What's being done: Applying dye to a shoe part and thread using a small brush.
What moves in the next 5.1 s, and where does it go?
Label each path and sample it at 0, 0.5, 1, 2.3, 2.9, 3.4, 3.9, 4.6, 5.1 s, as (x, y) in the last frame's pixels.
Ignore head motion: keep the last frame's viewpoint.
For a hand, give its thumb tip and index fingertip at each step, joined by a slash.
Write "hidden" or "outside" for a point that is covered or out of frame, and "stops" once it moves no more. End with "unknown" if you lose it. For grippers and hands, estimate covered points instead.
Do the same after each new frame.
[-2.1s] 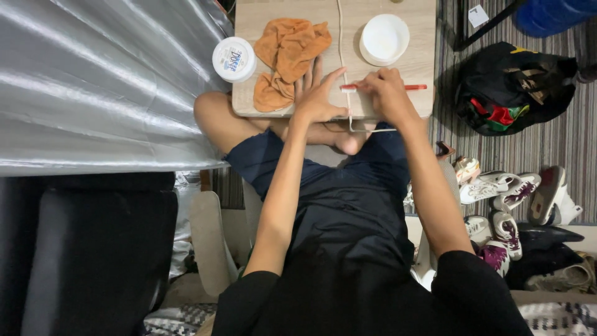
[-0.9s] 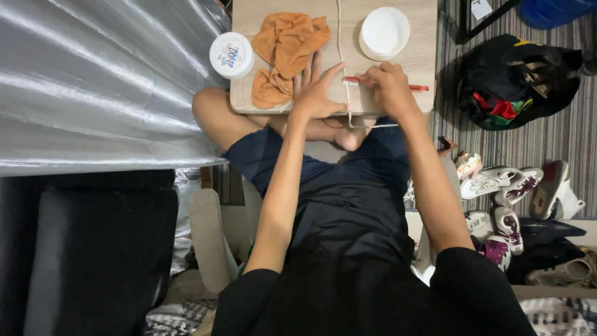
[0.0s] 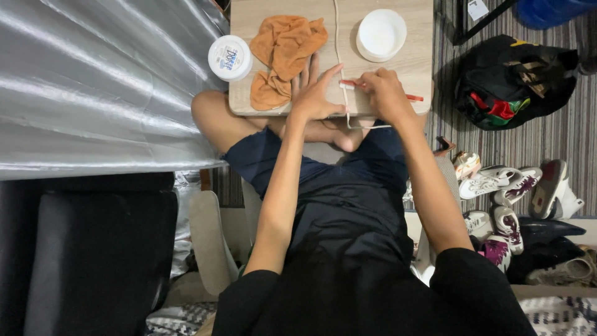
right hand: (378, 94)/(359, 83) (374, 89)/(359, 81) (372, 99)/(361, 100) (364, 87)/(350, 82) (367, 94)/(361, 95) (365, 83)/(350, 75) (365, 101)/(355, 103) (365, 92)/(359, 87) (363, 84)/(364, 85)

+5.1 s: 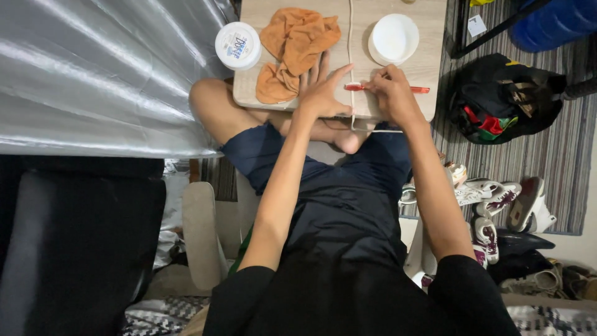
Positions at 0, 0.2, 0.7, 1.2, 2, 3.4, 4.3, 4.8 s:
right hand: (372, 87)/(373, 88) (375, 86)/(364, 85) (371, 81)/(366, 83) (373, 80)/(370, 81) (377, 83)/(368, 82) (373, 77)/(366, 75) (376, 86)/(366, 82) (372, 83)/(362, 75)

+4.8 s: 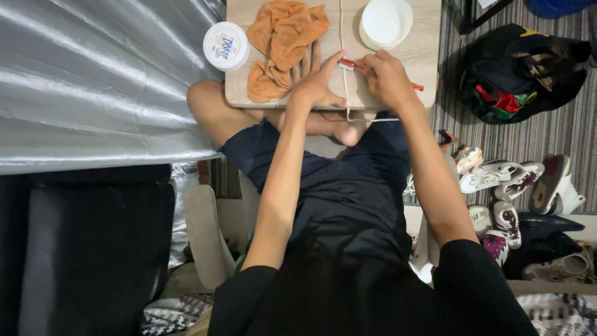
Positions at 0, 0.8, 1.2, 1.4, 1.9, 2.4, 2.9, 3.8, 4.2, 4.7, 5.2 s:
red toothbrush: (381, 75) (380, 72) (382, 82) (380, 77) (381, 80) (382, 83) (380, 91) (382, 97) (412, 78) (392, 76) (392, 75)
left hand: (347, 107)/(344, 49) (347, 107)/(343, 49) (347, 107)/(343, 48) (346, 107)/(344, 50) (347, 107)/(345, 52) (348, 107)/(345, 51) (349, 107)/(346, 49) (350, 108)/(346, 50) (351, 104)/(345, 51) (354, 100)/(344, 51) (305, 81)/(296, 52)
right hand: (366, 70)/(356, 63) (368, 72)/(355, 62) (368, 81)/(358, 82) (366, 74)/(354, 67) (369, 76)/(359, 74) (361, 78)/(359, 79) (361, 89)/(359, 87) (365, 97)/(361, 96) (393, 74)/(387, 68) (378, 69)/(379, 62) (379, 66)/(386, 55)

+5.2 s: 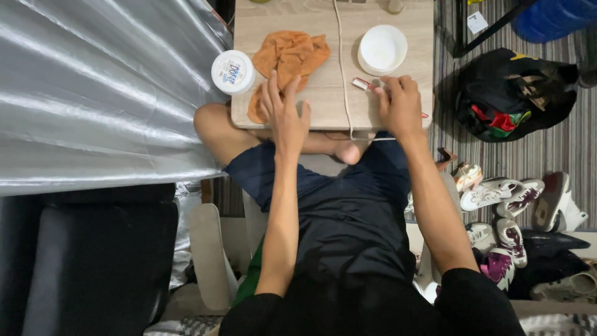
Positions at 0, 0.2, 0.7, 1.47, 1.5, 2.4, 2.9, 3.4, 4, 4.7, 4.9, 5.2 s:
orange cloth: (288, 62) (290, 68) (326, 97) (389, 145) (386, 141) (347, 103) (342, 96) (340, 117) (343, 96) (349, 114) (347, 107) (344, 96)
white shoelace: (345, 93) (345, 93) (345, 93) (345, 93) (345, 93) (344, 89) (345, 75) (347, 92) (345, 78) (346, 94) (346, 96) (343, 78)
left hand: (307, 104)/(299, 78) (297, 100)/(296, 79) (297, 102)/(303, 105) (344, 117)/(346, 113) (340, 112)/(342, 108) (348, 81)/(331, 81) (335, 81)/(330, 78) (347, 83)/(331, 77) (343, 84)/(332, 77) (349, 82)/(333, 78) (349, 82)/(334, 78) (344, 82)/(333, 79)
right hand: (377, 90)/(383, 80) (385, 85)/(388, 75) (360, 108)/(355, 87) (396, 139)/(393, 131) (396, 137)/(395, 129) (351, 107)/(354, 95) (341, 91)/(346, 90) (343, 111)/(351, 116) (347, 96)/(351, 100) (352, 119)/(353, 111) (361, 112)/(358, 102) (349, 100)/(350, 101)

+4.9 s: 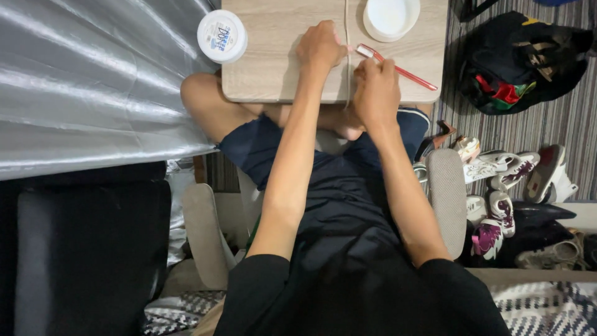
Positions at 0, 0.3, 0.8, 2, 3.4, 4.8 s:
orange cloth: (350, 76) (347, 63) (346, 87) (347, 82) (346, 105) hidden
white shoelace: (349, 63) (347, 42) (349, 60) (349, 61) (348, 66) (344, 41)
right hand: (367, 82)/(363, 71) (353, 68)/(355, 70) (358, 93)/(355, 91) (354, 85)/(354, 81) (356, 104)/(354, 96) (348, 76)/(344, 73)

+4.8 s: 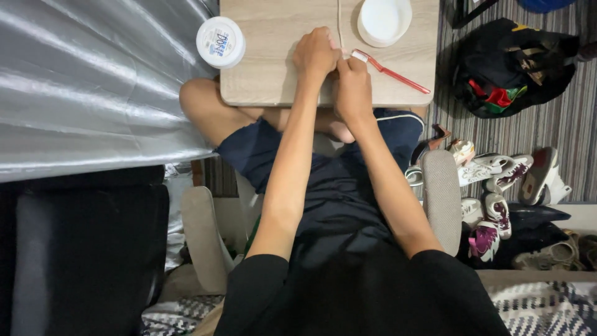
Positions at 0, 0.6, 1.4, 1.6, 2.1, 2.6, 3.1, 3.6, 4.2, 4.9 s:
orange cloth: hidden (334, 102) (335, 85) (334, 99) (342, 69) (334, 93) (346, 86) (336, 84) (336, 80) (337, 103)
white shoelace: (340, 47) (341, 68) (342, 60) (341, 66) (341, 50) (342, 65) (342, 64) (343, 60) (342, 56) (342, 72)
right hand: (344, 81)/(341, 78) (346, 110)/(340, 103) (347, 90)/(340, 87) (346, 106)/(339, 97) (356, 83)/(345, 71) (349, 104)/(338, 94) (350, 86)/(347, 85) (349, 95)/(342, 86) (347, 87)/(341, 80) (343, 102)/(340, 102)

